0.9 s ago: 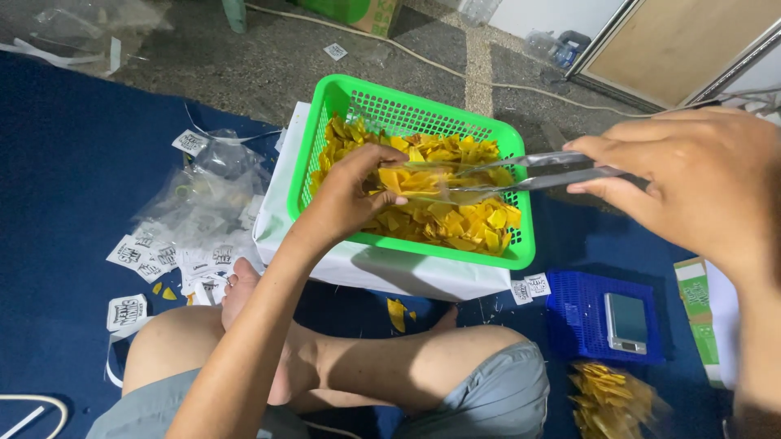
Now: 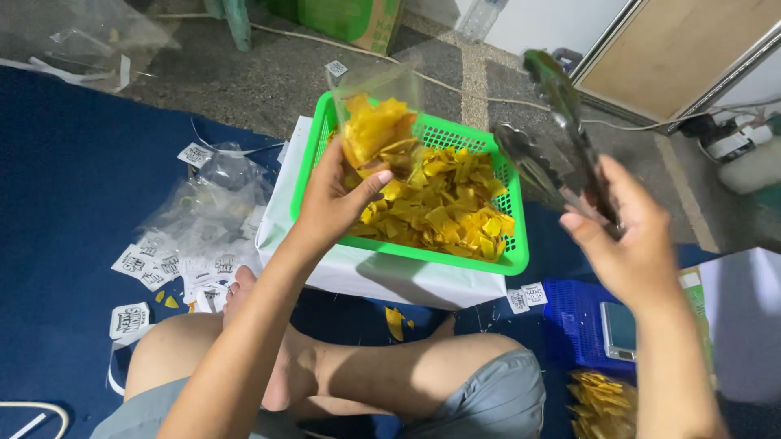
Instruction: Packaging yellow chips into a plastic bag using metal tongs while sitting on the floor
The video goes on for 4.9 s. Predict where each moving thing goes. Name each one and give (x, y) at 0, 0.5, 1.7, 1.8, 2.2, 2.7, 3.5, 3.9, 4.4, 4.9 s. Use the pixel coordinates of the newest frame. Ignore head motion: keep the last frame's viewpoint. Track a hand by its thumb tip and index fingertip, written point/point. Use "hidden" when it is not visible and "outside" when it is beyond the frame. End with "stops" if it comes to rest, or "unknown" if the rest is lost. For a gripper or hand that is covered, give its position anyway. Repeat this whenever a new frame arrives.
metal tongs: (571, 156) (615, 221) (508, 215) (481, 196) (448, 183) (437, 178) (483, 198) (567, 142) (505, 163) (521, 159)
clear plastic bag of yellow chips: (378, 122) (482, 234) (335, 130) (339, 132) (341, 135) (344, 134) (368, 148) (391, 169) stops
small bunch of yellow chips: hidden hidden hidden hidden hidden hidden (423, 200) (473, 117) (402, 161) (409, 159)
left hand: (388, 172)/(373, 129) (480, 274)/(470, 235) (359, 170)/(331, 146) (359, 173)/(329, 147) (359, 172)/(323, 143) (363, 174)/(326, 143) (378, 189)/(350, 150) (382, 202)/(371, 165) (391, 209)/(380, 173) (392, 207)/(380, 175)
right hand: (568, 215)/(588, 156) (517, 242)/(551, 216) (533, 240)/(529, 268) (506, 211)/(523, 239) (458, 187)/(479, 196) (448, 186)/(460, 189) (508, 212)/(514, 196) (576, 162)/(596, 132) (537, 174)/(546, 140) (554, 177)/(568, 142)

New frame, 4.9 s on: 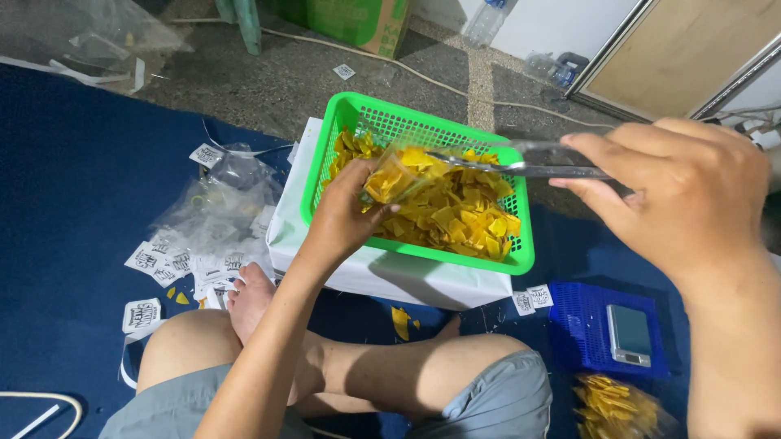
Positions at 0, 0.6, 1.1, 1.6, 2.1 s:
metal tongs: (527, 159) (537, 166) (521, 191) (512, 183) (511, 200)
clear plastic bag of yellow chips: (400, 173) (407, 181) (415, 194) (422, 198) (419, 207)
small bunch of yellow chips: (417, 159) (422, 178) hidden hidden hidden
left hand: (400, 206)/(388, 174) (403, 211)/(392, 174) (376, 218)/(401, 178) (380, 218)/(405, 181) (379, 225)/(409, 188)
right hand: (560, 177)/(574, 142) (579, 192)/(590, 148) (566, 205)/(563, 175) (556, 204)/(559, 166) (558, 221)/(552, 183)

